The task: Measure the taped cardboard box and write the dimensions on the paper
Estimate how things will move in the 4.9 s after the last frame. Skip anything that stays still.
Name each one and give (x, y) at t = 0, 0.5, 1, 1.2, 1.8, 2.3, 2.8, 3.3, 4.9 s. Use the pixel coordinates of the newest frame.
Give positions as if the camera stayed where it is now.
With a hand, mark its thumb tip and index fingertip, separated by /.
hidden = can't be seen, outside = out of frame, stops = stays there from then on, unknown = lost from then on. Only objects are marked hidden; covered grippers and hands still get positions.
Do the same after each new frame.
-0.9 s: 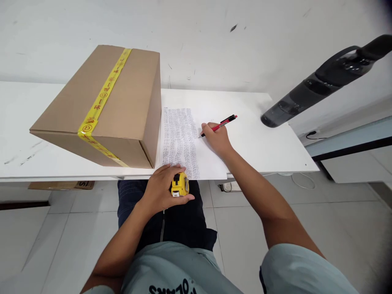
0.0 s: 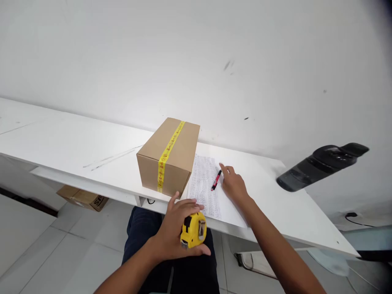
yellow tape measure: (194, 230) (189, 217) (232, 169) (219, 165) (209, 158) (215, 166) (230, 196) (228, 185) (253, 190)
left hand: (210, 260)/(201, 213) (190, 238)/(183, 207) (121, 145)/(122, 139) (125, 144)/(132, 140) (144, 161)/(142, 151) (150, 169)/(150, 166) (174, 209)/(171, 191) (217, 185)/(207, 162) unknown
right hand: (224, 176)/(218, 166) (186, 221)/(185, 202) (226, 175)/(241, 156) (215, 167)/(225, 151) (208, 163)/(215, 146) (212, 171)/(219, 152) (225, 206)/(231, 175) (230, 187)/(229, 181) (248, 201)/(258, 172)

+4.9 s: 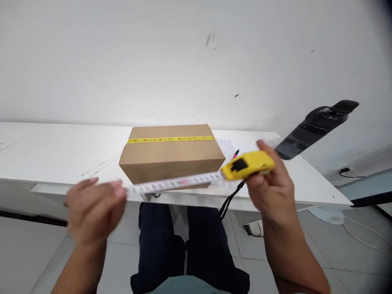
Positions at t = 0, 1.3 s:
yellow tape measure: (248, 165) (238, 146)
right hand: (245, 177)/(251, 147) (240, 153)/(247, 133)

